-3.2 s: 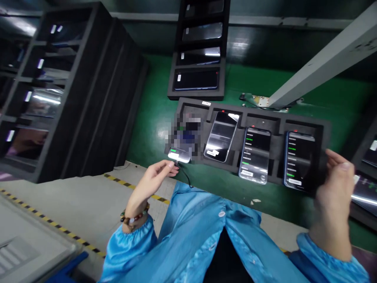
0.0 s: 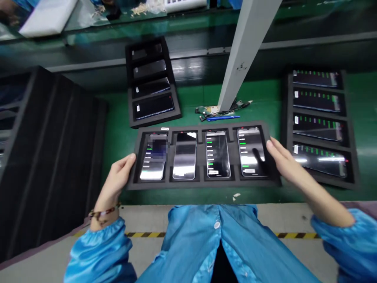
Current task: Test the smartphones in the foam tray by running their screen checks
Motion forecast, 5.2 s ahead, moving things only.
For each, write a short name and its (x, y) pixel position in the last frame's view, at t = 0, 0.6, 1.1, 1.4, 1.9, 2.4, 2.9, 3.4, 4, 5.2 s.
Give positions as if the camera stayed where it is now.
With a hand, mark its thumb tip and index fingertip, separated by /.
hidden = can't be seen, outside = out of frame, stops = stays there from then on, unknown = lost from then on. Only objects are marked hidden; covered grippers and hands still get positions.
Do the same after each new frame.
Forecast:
left hand: (137, 154)/(140, 160) (163, 165)/(164, 155) (144, 155)/(148, 150) (135, 156)/(149, 151) (200, 175)/(203, 164) (204, 159)/(211, 148) (138, 163)/(144, 156) (144, 163)/(145, 152) (165, 154)/(162, 142) (212, 175)/(212, 167)

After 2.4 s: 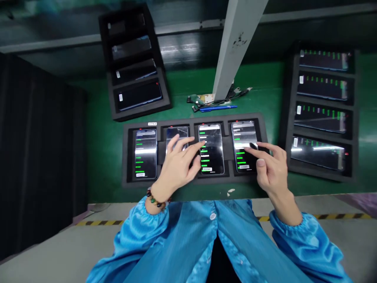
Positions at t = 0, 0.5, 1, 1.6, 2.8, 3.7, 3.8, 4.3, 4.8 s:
left hand: (195, 157)/(203, 144) (122, 163)/(129, 154) (129, 162)/(130, 149) (152, 152)/(148, 138) (204, 173)/(204, 164) (216, 181)/(222, 172) (215, 180)/(223, 172) (211, 161)/(223, 150) (211, 142)/(218, 126)
right hand: (256, 161)/(244, 150) (233, 168)/(220, 157) (242, 164)/(228, 153) (241, 140)/(233, 131) (254, 184)/(243, 175) (273, 180)/(262, 168) (273, 180)/(263, 167) (268, 158)/(257, 145) (260, 135)/(252, 121)

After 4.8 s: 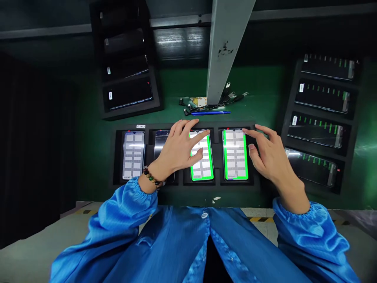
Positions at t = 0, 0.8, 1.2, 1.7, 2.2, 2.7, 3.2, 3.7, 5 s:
left hand: (201, 149)/(209, 132) (186, 145)/(190, 135) (194, 147)/(200, 137) (195, 163)/(201, 155) (196, 181)/(204, 176) (189, 185)/(197, 181) (199, 188)/(208, 177) (191, 182)/(197, 173) (189, 168)/(195, 157)
right hand: (251, 146)/(244, 131) (243, 147)/(235, 133) (242, 149)/(233, 136) (246, 167)/(234, 155) (252, 191)/(238, 180) (244, 193)/(230, 182) (254, 184)/(244, 170) (254, 183)/(243, 170) (241, 169)/(233, 157)

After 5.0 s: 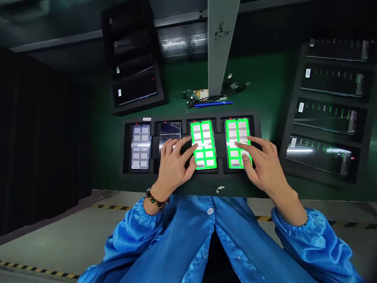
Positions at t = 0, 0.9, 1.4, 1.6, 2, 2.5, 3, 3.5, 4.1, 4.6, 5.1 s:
black foam tray with four phones: (187, 145) (187, 145) (187, 145) (187, 145) (187, 145) (187, 145) (184, 151) (188, 146) (179, 143) stops
left hand: (192, 157)/(198, 146) (191, 152)/(198, 142) (195, 149)/(201, 140) (187, 150)/(193, 141) (195, 143)/(200, 131) (187, 142)/(191, 132) (121, 146)/(122, 143) (128, 113)/(129, 120) (125, 113)/(124, 126) (123, 110)/(130, 126) (123, 111)/(128, 128)
right hand: (243, 156)/(235, 146) (241, 149)/(230, 140) (243, 147)/(234, 137) (236, 149)/(226, 139) (246, 140)/(237, 130) (260, 140)/(252, 129) (250, 143)/(253, 125) (255, 128)/(259, 114) (234, 128)/(234, 120) (139, 139)/(131, 134) (138, 151)/(126, 144)

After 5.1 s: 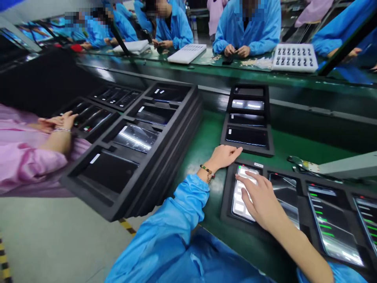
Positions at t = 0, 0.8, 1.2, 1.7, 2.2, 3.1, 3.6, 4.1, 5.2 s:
right hand: (244, 189)/(235, 176) (246, 220)/(233, 207) (247, 229)/(233, 211) (263, 234)/(249, 215) (270, 235)/(255, 214) (258, 186)/(250, 171) (260, 187)/(249, 170) (260, 224)/(246, 205) (249, 210)/(238, 194)

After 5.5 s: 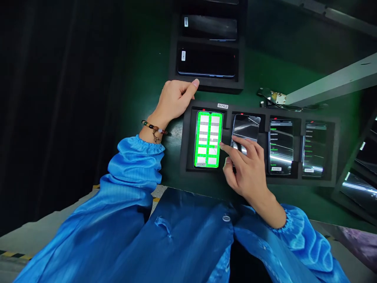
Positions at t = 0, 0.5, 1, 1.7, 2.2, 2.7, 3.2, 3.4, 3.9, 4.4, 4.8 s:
black foam tray with four phones: (264, 145) (264, 145) (264, 145) (264, 145) (264, 145) (264, 145) (261, 145) (260, 144) (253, 146) (256, 148) (253, 153)
left hand: (200, 80)/(190, 103) (199, 79)/(190, 103) (200, 80)/(189, 104) (200, 81)/(190, 104) (201, 92)/(192, 101) (219, 117)/(214, 101) (217, 108)/(214, 100) (217, 111)/(214, 100) (216, 115)/(214, 99) (214, 119)/(213, 103) (215, 121)/(212, 106)
right hand: (228, 160)/(217, 146) (222, 155)/(210, 140) (213, 150)/(200, 136) (212, 138)/(202, 125) outside outside/(364, 156) (344, 155)/(338, 144) (341, 153)/(332, 144) (349, 152)/(335, 146) (345, 128)/(332, 124) (288, 114)/(288, 115)

